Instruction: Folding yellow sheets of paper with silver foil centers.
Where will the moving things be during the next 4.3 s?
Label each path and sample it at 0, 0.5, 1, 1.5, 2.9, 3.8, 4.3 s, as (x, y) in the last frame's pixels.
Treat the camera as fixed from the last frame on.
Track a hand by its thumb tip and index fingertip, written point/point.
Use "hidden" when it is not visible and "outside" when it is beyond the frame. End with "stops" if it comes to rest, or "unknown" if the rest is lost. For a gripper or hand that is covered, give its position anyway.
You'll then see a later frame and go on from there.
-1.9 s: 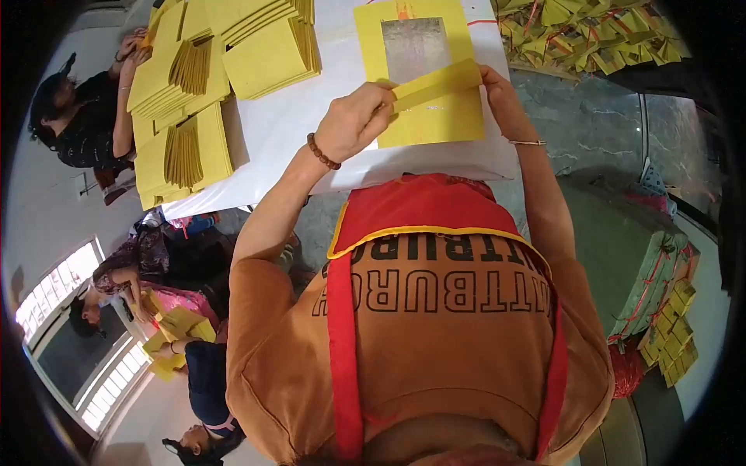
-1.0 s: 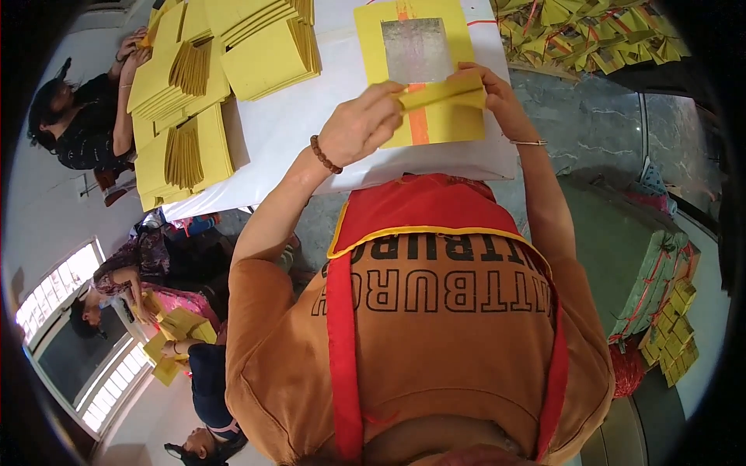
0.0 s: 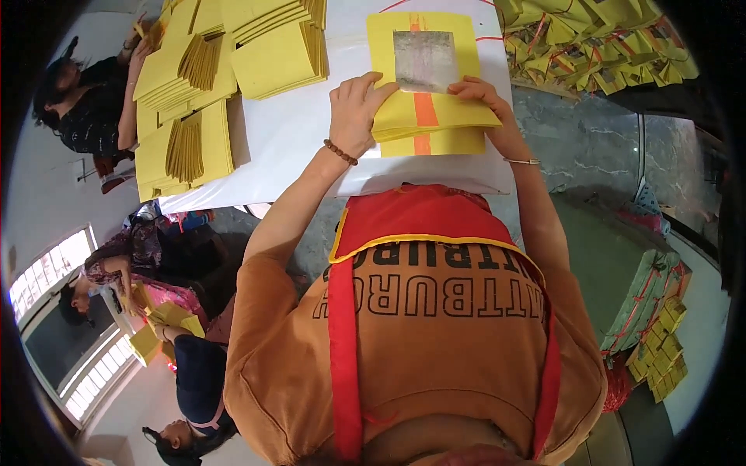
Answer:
yellow paper with silver foil center: (427, 77) (427, 122) (422, 96) (421, 94) stops
left hand: (387, 113)/(396, 85) (384, 157)/(399, 137) (389, 121)/(387, 113) (385, 112)/(380, 105) (447, 121)/(449, 86) (426, 111)/(418, 70) (433, 141)/(427, 84)
right hand: (463, 114)/(459, 94) (466, 163)/(464, 151) (458, 111)/(464, 89) (453, 108)/(462, 86) (451, 102)/(459, 77) (414, 114)/(423, 76) (426, 112)/(431, 76)

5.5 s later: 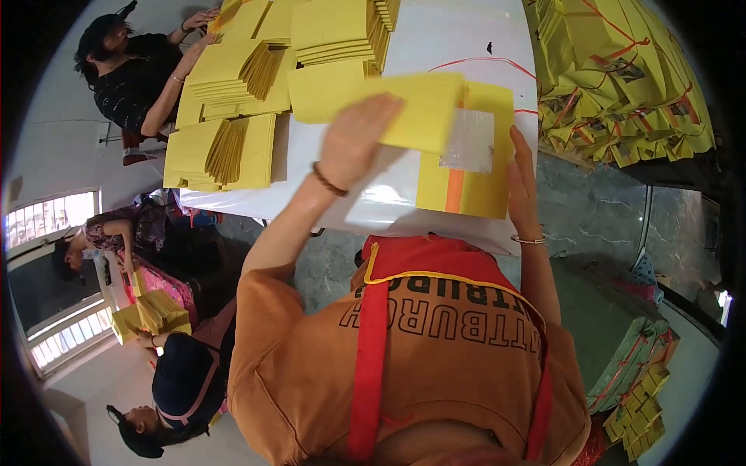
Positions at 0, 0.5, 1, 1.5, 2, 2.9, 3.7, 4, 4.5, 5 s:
yellow paper with silver foil center: (402, 111) (338, 95) (341, 93) (332, 91) stops
yellow paper with silver foil center: (469, 146) (469, 146) (469, 146) (469, 146) (469, 146) (467, 139) (466, 140) (465, 137) (464, 137) (464, 164)
left hand: (380, 130)/(399, 102) (324, 110)/(343, 89) (349, 124)/(349, 95) (377, 117)/(380, 90) (444, 206)/(460, 189) (442, 179)/(441, 182) (437, 178)/(438, 183) (437, 168)/(440, 171) (425, 163)/(438, 148) (420, 194)/(428, 184)
right hand: (504, 162)/(511, 132) (474, 171)/(481, 147) (475, 173)/(480, 150) (488, 171)/(488, 153) (487, 168)/(485, 162) (517, 156)/(489, 166) (513, 161)/(488, 163) (491, 174)/(484, 157) (491, 174)/(486, 160) (497, 205)/(494, 194)

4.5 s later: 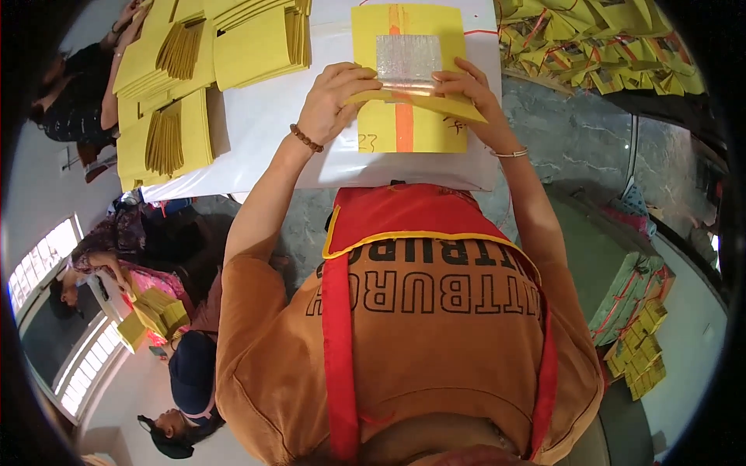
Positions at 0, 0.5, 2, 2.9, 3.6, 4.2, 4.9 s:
yellow paper with silver foil center: (409, 66) (410, 95) (411, 85) (411, 82) (360, 46) (271, 45) (266, 47)
left hand: (366, 101)/(378, 83) (363, 136)/(371, 124) (441, 110)/(437, 66) (407, 121)/(412, 78) (331, 61)/(354, 34) (272, 68)/(275, 39) (282, 75)/(272, 37)
right hand: (447, 103)/(439, 88) (456, 138)/(451, 125) (451, 101)/(458, 80) (411, 100)/(419, 65) (488, 79)/(489, 57) (464, 94)/(462, 78) (449, 115)/(446, 102)

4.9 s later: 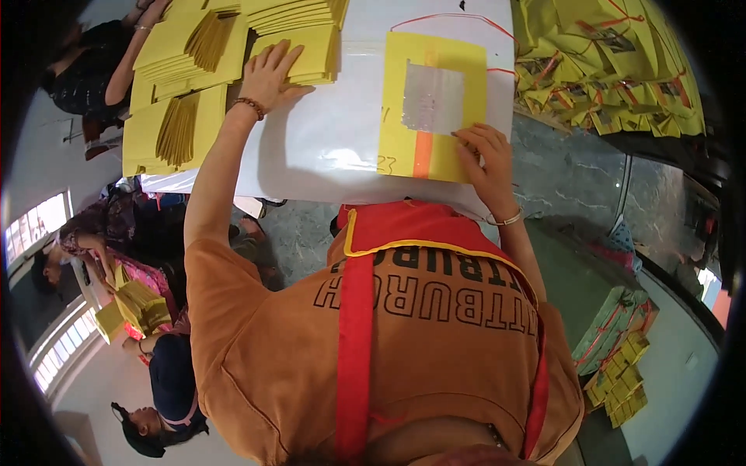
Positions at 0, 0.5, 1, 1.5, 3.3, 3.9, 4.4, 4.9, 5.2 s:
left hand: (304, 85)/(301, 46) (406, 175)/(419, 147) (400, 149)/(400, 145) (401, 142)/(400, 144) (393, 108)/(390, 119) (407, 100)/(394, 82) (446, 135)/(449, 112) (413, 103)/(416, 76) (426, 141)/(424, 93)
right hand: (463, 147)/(463, 135) (459, 146)/(459, 139) (487, 138)/(463, 140) (479, 145)/(464, 137) (464, 127)/(470, 110) (464, 122)/(472, 110) (454, 123)/(467, 98) (413, 126)/(425, 91) (421, 124)/(431, 90)

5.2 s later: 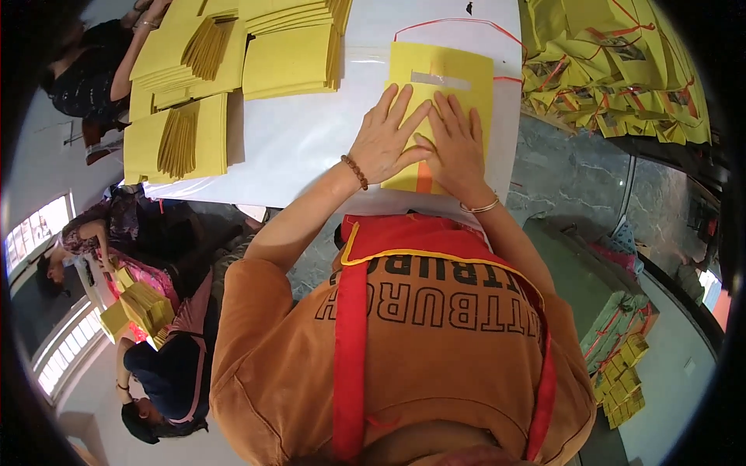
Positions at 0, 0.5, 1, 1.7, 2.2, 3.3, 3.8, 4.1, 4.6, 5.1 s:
yellow paper with silver foil center: (435, 121) (433, 119) (295, 52) (295, 68) (291, 57) (283, 57) stops
yellow paper with silver foil center: hidden hidden (438, 112) (438, 112) (438, 112) (441, 111) (439, 110) (437, 109) (441, 105) (435, 138)
left hand: (429, 153)/(428, 104) (436, 153)/(452, 127) (280, 73)/(296, 47) (316, 102)/(303, 71) (309, 84)/(302, 55) (419, 162)/(418, 158) (416, 154)/(416, 151) (414, 148)/(417, 150) (393, 141)/(407, 121) (386, 160)/(387, 152)
right hand: (425, 136)/(435, 101) (504, 113)/(500, 83) (507, 135)/(507, 107) (455, 143)/(458, 124) (451, 147)/(452, 130) (490, 133)/(459, 138) (491, 131)/(459, 133) (463, 149)/(460, 129) (467, 147)/(466, 127) (466, 184)/(463, 170)

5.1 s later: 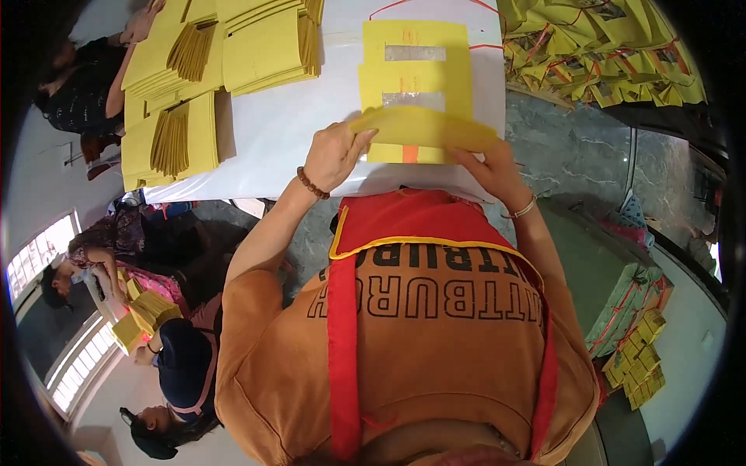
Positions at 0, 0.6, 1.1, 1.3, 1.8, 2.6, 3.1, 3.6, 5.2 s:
yellow paper with silver foil center: (415, 107) (415, 99) (416, 99) (417, 98) (416, 96) (415, 100) (414, 96) (273, 49) (264, 54)
left hand: (371, 136)/(372, 129) (374, 93)/(375, 110) (387, 83)/(377, 75) (432, 115)/(433, 83) (422, 117)/(429, 90) (416, 140)/(423, 85) (400, 114)/(415, 86) (265, 72)/(278, 45) (401, 168)/(415, 132)
right hand: (454, 151)/(450, 139) (448, 106)/(456, 81) (449, 108)/(458, 83) (448, 106)/(458, 81) (409, 122)/(418, 83) (411, 117)/(423, 77) (477, 84)/(483, 56) (462, 104)/(457, 88) (449, 121)/(445, 115)

